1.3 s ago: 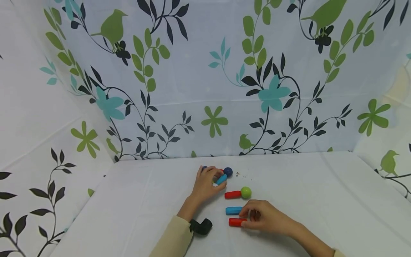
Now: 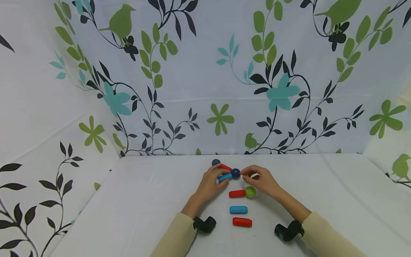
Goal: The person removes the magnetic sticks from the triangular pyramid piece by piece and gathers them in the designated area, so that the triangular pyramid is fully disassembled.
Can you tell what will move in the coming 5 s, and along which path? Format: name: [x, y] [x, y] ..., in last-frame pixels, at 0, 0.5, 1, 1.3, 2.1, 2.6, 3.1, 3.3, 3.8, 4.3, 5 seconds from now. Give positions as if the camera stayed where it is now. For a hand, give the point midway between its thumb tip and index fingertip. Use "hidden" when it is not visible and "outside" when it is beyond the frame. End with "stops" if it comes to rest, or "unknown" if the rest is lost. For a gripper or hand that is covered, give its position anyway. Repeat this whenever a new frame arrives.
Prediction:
dark blue magnetic ball: [236, 173] [236, 174] [236, 175] [238, 174] [238, 175] [238, 176] [240, 176] [240, 175] [247, 178] [258, 178] [260, 197]
right hand: [239, 175] [233, 174] [233, 173] [234, 172] [234, 174] [234, 175] [236, 174] [237, 173] [243, 175] [254, 176] [257, 194]

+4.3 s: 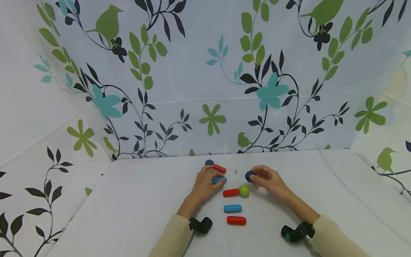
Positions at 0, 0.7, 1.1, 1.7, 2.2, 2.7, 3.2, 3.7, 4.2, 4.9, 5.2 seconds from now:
dark blue magnetic ball: [250, 176] [253, 194] [251, 204] [254, 205] stops
light blue magnetic stick: [219, 181] [219, 180] [219, 180] [219, 180] [219, 180] [220, 181] [221, 181] [228, 179] [233, 177] [236, 180] [237, 181]
red magnetic stick: [220, 168] [220, 168] [220, 168] [220, 168] [220, 168] [220, 168] [220, 169] [228, 167] [229, 166] [235, 168] [235, 168]
dark blue magnetic ball: [209, 163] [209, 163] [209, 163] [209, 163] [209, 163] [210, 163] [210, 164] [217, 163] [219, 163] [226, 162] [225, 163]
white magnetic ball: hidden hidden hidden hidden hidden [208, 182] [209, 182] [216, 181] [223, 182] stops
yellow-green magnetic stick: hidden hidden hidden hidden hidden [209, 173] [209, 173] [217, 170] [221, 170] [225, 170] [225, 171]
left hand: [220, 178] [220, 178] [220, 178] [220, 178] [218, 179] [214, 181] [214, 183] [217, 181] [221, 181] stops
right hand: [247, 174] [250, 192] [248, 202] [250, 204] [250, 203] [252, 202] [252, 199] [254, 185] [246, 178] [237, 178] [236, 180]

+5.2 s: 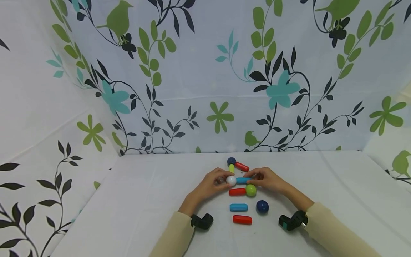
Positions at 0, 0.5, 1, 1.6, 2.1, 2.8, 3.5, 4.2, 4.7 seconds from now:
light blue magnetic stick: [243, 181] [244, 178] [247, 178] [251, 180] [254, 189] [255, 207] [249, 232] [244, 237] [243, 236]
right hand: [243, 179] [243, 177] [246, 177] [251, 179] [253, 188] [255, 206] [250, 229] [244, 236] [242, 229]

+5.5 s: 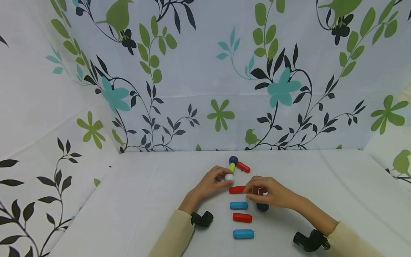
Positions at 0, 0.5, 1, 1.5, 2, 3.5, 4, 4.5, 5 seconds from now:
red magnetic stick: [243, 167] [243, 167] [243, 167] [243, 167] [244, 167] [252, 179] [255, 200] [253, 221] [250, 242]
right hand: [243, 195] [244, 180] [242, 168] [241, 168] [242, 168] [250, 180] [253, 196] [254, 218] [251, 237]

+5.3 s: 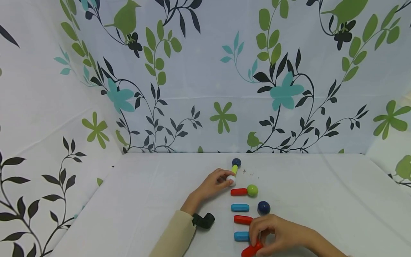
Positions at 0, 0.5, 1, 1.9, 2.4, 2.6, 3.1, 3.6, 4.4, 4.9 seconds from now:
dark blue magnetic ball: [236, 163] [236, 163] [239, 165] [246, 167] [249, 171] [250, 172] [249, 174] stops
right hand: [251, 247] [248, 252] [247, 248] [258, 198] [257, 179] [253, 175] [247, 173] [243, 175] stops

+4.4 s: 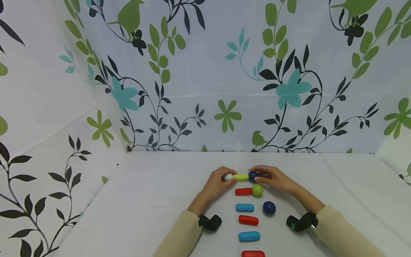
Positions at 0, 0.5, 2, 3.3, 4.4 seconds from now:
dark blue magnetic ball: [253, 176] [252, 174] [259, 172] [271, 194] [273, 230]
right hand: [249, 175] [247, 173] [255, 169] [268, 192] [272, 228]

